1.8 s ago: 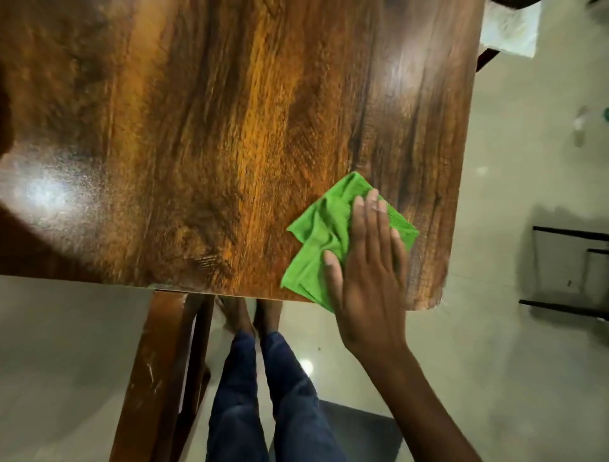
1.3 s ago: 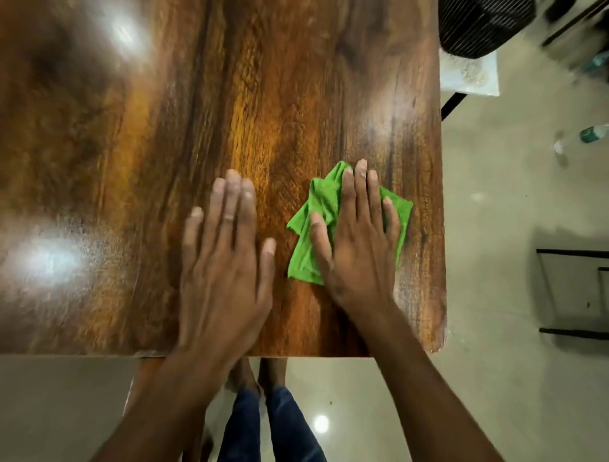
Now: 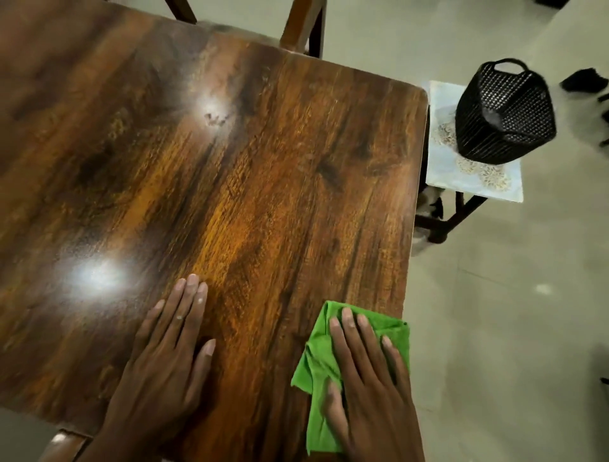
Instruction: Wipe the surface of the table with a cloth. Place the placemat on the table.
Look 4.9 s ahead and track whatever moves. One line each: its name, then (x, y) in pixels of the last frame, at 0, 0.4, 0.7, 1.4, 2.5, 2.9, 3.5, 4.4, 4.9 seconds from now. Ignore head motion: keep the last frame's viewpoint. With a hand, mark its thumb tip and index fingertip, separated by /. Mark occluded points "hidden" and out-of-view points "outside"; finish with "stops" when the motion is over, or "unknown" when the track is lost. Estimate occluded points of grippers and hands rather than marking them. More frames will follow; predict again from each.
green cloth: (350, 371) (339, 250) (316, 176) (162, 395) (304, 182) (335, 170) (381, 153) outside outside
left hand: (210, 341)/(201, 287) (201, 333)/(186, 283) (122, 393)/(57, 380) outside unknown
right hand: (333, 388)/(337, 323) (324, 251)/(318, 208) (303, 180)/(292, 148) (145, 434)/(94, 399) (305, 188)/(268, 162) unknown

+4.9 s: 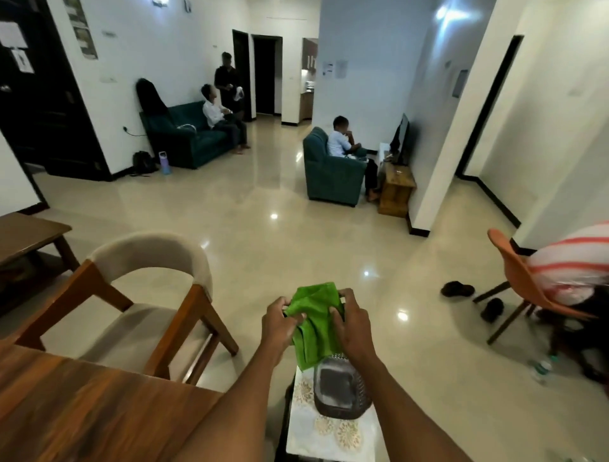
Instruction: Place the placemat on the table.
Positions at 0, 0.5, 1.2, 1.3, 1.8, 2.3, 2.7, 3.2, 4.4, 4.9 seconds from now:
green cloth: (315, 322) (360, 312) (346, 364) (344, 379) (342, 362) (340, 364) (340, 364) (340, 364) (376, 371) (364, 359)
black perforated plastic basket: (342, 387) (342, 387) (342, 387) (342, 387) (342, 387) (342, 387) (342, 387) (342, 373) (395, 388) (377, 373)
white floral placemat: (330, 419) (330, 419) (330, 419) (330, 419) (330, 419) (330, 419) (330, 419) (330, 419) (324, 411) (275, 334)
left hand: (305, 317)/(298, 313) (348, 304)/(338, 310) (334, 356)/(327, 356) (329, 371)/(325, 365) (327, 349)/(328, 346) (329, 364)/(330, 352) (318, 361)/(307, 354) (314, 365)/(313, 372) (304, 402)/(301, 403) (281, 346)/(279, 340)
right hand: (333, 303)/(336, 298) (378, 299)/(379, 293) (361, 349)/(361, 343) (359, 366)/(359, 360) (352, 357)/(354, 349) (356, 379)/(355, 359) (365, 374)/(374, 364) (371, 381)/(371, 384) (420, 405)/(422, 414) (401, 391)/(402, 400)

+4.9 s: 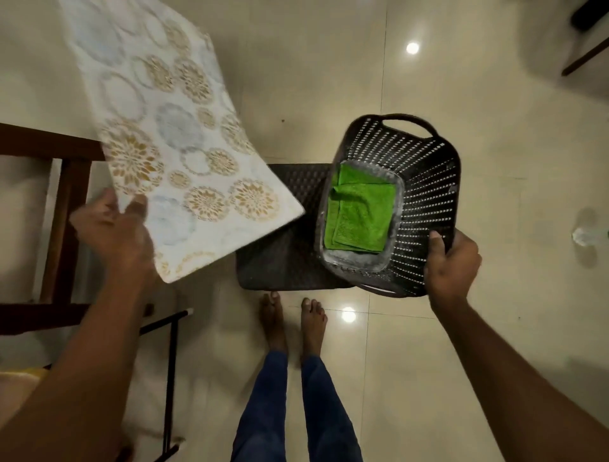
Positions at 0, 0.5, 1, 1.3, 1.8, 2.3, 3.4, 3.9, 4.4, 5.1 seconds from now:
green cloth: (361, 211) (282, 212) (226, 218) (226, 218) (226, 218) (226, 218) hidden hidden hidden hidden
black perforated plastic basket: (388, 206) (303, 208) (289, 221) (289, 221) (289, 221) (289, 221) hidden hidden hidden hidden
white floral placemat: (181, 138) (84, 118) outside hidden hidden hidden hidden hidden hidden outside
left hand: (144, 196)/(136, 180) (42, 183)/(51, 186) outside unknown
right hand: (437, 233)/(434, 243) (365, 221)/(367, 223) (360, 158)/(392, 174) outside unknown

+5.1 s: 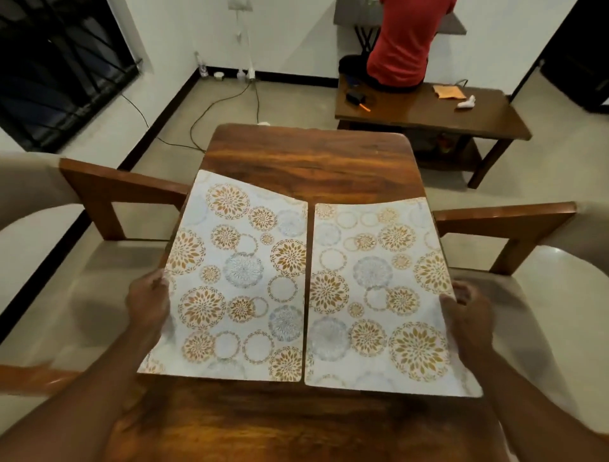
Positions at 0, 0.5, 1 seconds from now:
left hand: (161, 286)/(176, 279) (194, 275)/(170, 268) (260, 293)/(245, 264)
right hand: (443, 291)/(451, 284) (423, 289)/(439, 282) (369, 298)/(378, 273)

